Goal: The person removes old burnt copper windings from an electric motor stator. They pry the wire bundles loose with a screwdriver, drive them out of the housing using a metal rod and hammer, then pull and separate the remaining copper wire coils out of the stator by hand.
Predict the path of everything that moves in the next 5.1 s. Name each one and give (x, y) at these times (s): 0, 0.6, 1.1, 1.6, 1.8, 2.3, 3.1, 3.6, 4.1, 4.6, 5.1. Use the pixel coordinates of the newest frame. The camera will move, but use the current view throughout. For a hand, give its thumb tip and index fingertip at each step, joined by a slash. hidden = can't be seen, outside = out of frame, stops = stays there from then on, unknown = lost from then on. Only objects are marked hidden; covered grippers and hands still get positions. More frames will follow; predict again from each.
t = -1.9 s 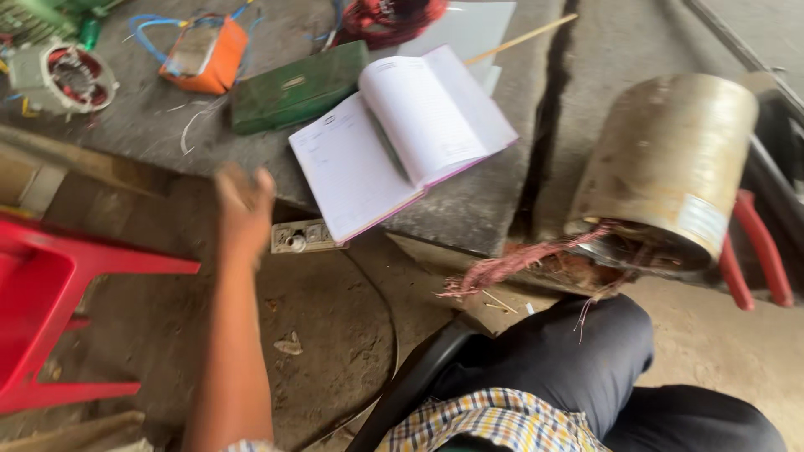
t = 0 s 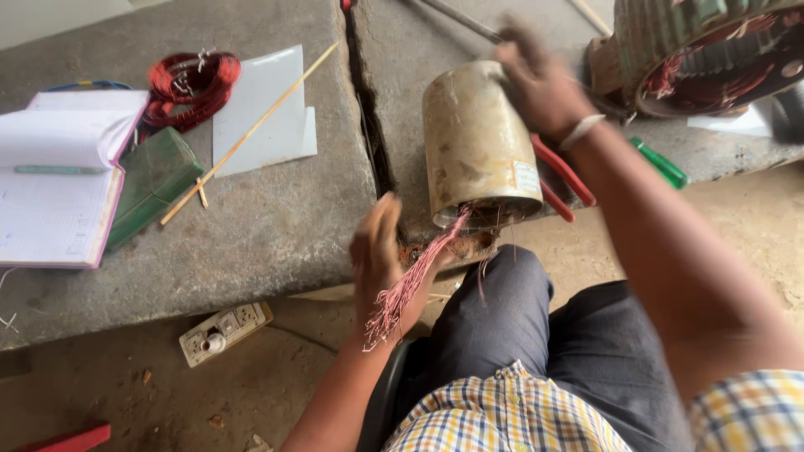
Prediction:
cylindrical metal stator with copper windings: (480, 144) (459, 141) (446, 133) (463, 156) (461, 162) (433, 183) (433, 202) (338, 244) (338, 243) (332, 232) (319, 237)
long metal rod: (484, 30) (484, 30) (484, 30) (484, 30) (484, 30) (484, 30) (484, 30) (484, 30) (484, 30) (518, 28) (548, 192)
left hand: (428, 252)/(388, 212) (429, 278)/(417, 250) (375, 235)/(399, 227) (279, 166)/(309, 170) (364, 185)/(361, 196) (367, 201)/(379, 181) (373, 201)/(392, 195) (291, 252)/(307, 228) (289, 257)/(300, 244) (288, 236)/(303, 229) (266, 199)/(298, 190)
right hand: (503, 57)/(500, 44) (467, 32)/(469, 70) (494, 36)/(490, 63) (538, 129)/(514, 146) (539, 146)/(514, 159) (495, 203)/(482, 186) (505, 187)/(483, 173) (405, 228)/(380, 222) (535, 72)/(537, 73) (537, 57)/(544, 58) (657, 257)/(638, 265)

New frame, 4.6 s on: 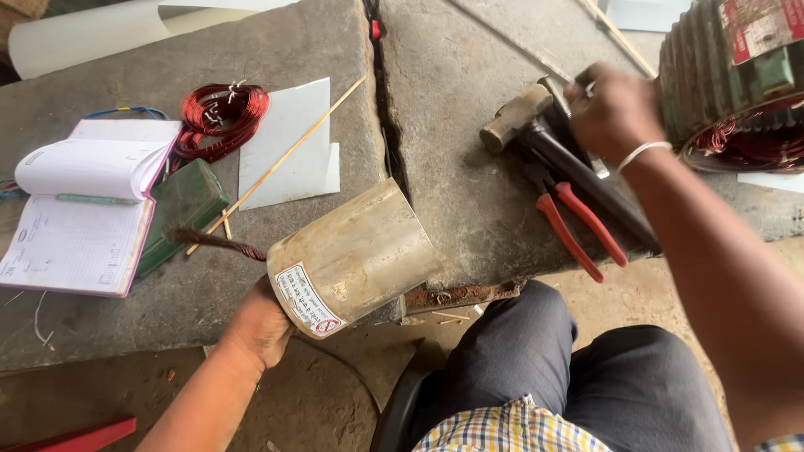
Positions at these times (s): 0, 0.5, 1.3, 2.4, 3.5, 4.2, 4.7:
cylindrical metal stator with copper windings: (352, 259) (343, 265) (273, 271) (271, 291) (305, 276) (370, 243) (356, 261)
long metal rod: (553, 69) (577, 252) (546, 353) (509, 317) (536, 278) (540, 261) (545, 269)
left hand: (308, 273)/(323, 263) (288, 237)/(319, 225) (233, 244)/(252, 234) (226, 259)/(245, 242) (249, 258)/(266, 241) (296, 239)/(316, 223) (552, 266)/(582, 215)
right hand: (572, 97)/(580, 97) (695, 332)/(672, 332) (656, 370)/(635, 369) (603, 337)/(582, 326) (582, 299)/(564, 271) (592, 271)/(585, 243) (588, 284)/(591, 258)

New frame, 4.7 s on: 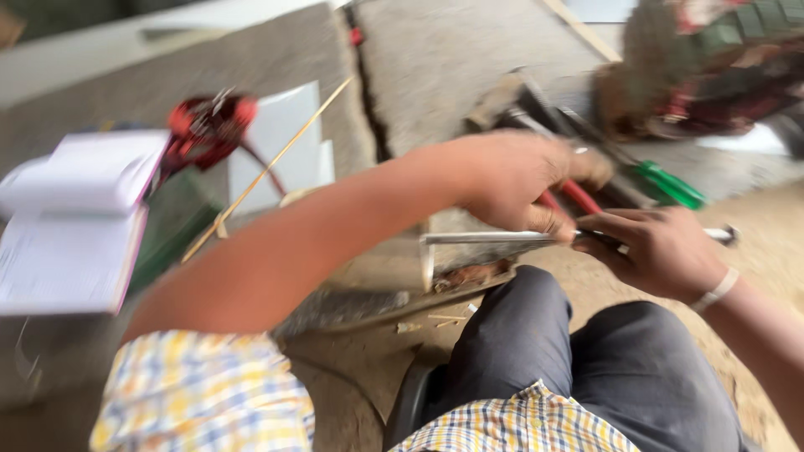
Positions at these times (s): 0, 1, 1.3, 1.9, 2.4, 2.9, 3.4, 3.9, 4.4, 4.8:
long metal rod: (540, 237) (507, 226) (516, 225) (537, 208) (566, 210) (550, 222) (572, 244) (541, 240) (543, 189) (555, 222)
hammer: (534, 126) (535, 130) (531, 133) (552, 56) outside (785, 271) outside (701, 335) (759, 345) outside
left hand: (547, 229)/(568, 182) (554, 226)/(595, 209) (566, 227)/(615, 213) (541, 212)/(593, 193) (548, 228)/(579, 205) (531, 240)/(566, 213) (546, 263)/(583, 236) (519, 265)/(556, 240) (537, 207)/(551, 186) (548, 245)/(589, 233)
right hand: (580, 251)/(580, 227) (555, 161)/(559, 132) (540, 163)/(554, 145) (566, 92)/(572, 66) outside (720, 295)/(734, 293) (786, 323)/(802, 321) (678, 364)/(687, 349) (710, 351)/(725, 355) outside

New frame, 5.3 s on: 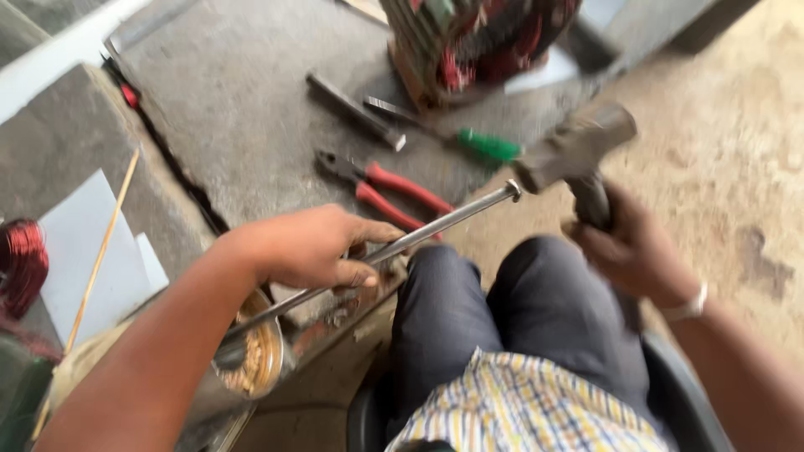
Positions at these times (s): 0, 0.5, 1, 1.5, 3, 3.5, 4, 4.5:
long metal rod: (374, 260) (371, 252) (359, 264) (356, 304) (339, 278) (325, 281) (310, 276) (301, 275)
hammer: (590, 201) (717, 219) (789, 242) (644, 224) (752, 246) (726, 297) (553, 228) (490, 226)
left hand: (375, 290)/(413, 240) (367, 281)/(404, 231) (353, 292)/(388, 243) (354, 335)/(388, 276) (336, 303)/(345, 286) (325, 303)/(338, 284) (308, 304)/(322, 284) (298, 290)/(315, 268)
right hand: (589, 222)/(596, 210) (668, 194)/(683, 181) (733, 207)/(752, 186) (604, 251)/(620, 244) (715, 217)/(726, 209) (680, 235)/(688, 222) (540, 260)/(534, 244) (501, 264)/(504, 231)

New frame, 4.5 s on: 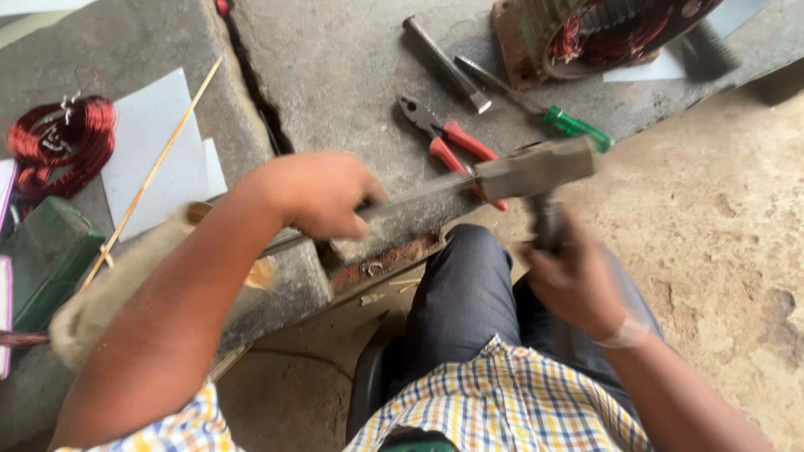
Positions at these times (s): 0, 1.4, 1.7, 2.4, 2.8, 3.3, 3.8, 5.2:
cylindrical metal stator with copper windings: (163, 286) (207, 267) (205, 262) (291, 211) (224, 268) stops
long metal rod: (358, 213) (351, 236) (369, 232) (430, 184) (428, 161) (417, 151) (434, 161) (437, 178)
hammer: (545, 216) (450, 98) (450, 98) (450, 98) (450, 98) (450, 98) (450, 98) outside
left hand: (354, 227)/(370, 211) (66, 333)/(85, 307) (83, 310)/(110, 296) (210, 252)/(183, 225) (87, 265)/(33, 229) (384, 136)/(348, 157) (400, 193)/(386, 178) (393, 210)/(375, 199)
right hand: (552, 253)/(563, 222) (363, 246)/(364, 227) (389, 246)/(386, 222) (440, 194)/(440, 171) (441, 178)/(434, 152) (414, 179)/(424, 151) (508, 143)/(510, 115) (799, 208)/(803, 211)

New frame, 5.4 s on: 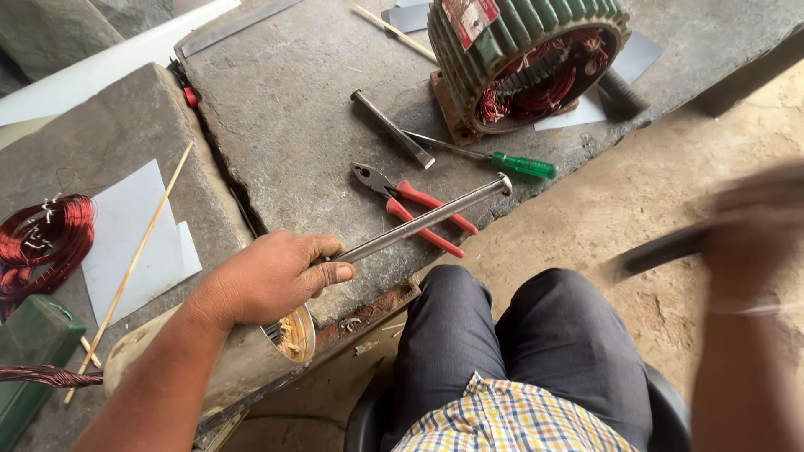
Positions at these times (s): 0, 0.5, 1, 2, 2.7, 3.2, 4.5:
cylindrical metal stator with copper windings: (211, 352) (211, 352) (211, 352) (211, 352) (211, 352) (211, 352) (321, 240)
long metal rod: (392, 236) (372, 239) (344, 227) (389, 239) (431, 193) (421, 88) (348, 207)
hammer: (710, 232) (753, 292) (608, 210) (398, 145) (429, 131) stops
left hand: (351, 274)/(335, 267) (336, 281)/(319, 277) (320, 267)/(315, 263) (376, 269)/(390, 219) (268, 156)/(257, 133) (155, 280)/(159, 260) (350, 277)/(337, 227)
right hand: (660, 212)/(671, 211) (745, 227)/(759, 230) (567, 247)/(580, 248) (395, 171)/(399, 148) (533, 108)/(516, 146) (494, 70)/(470, 93) (416, 295)/(403, 279)

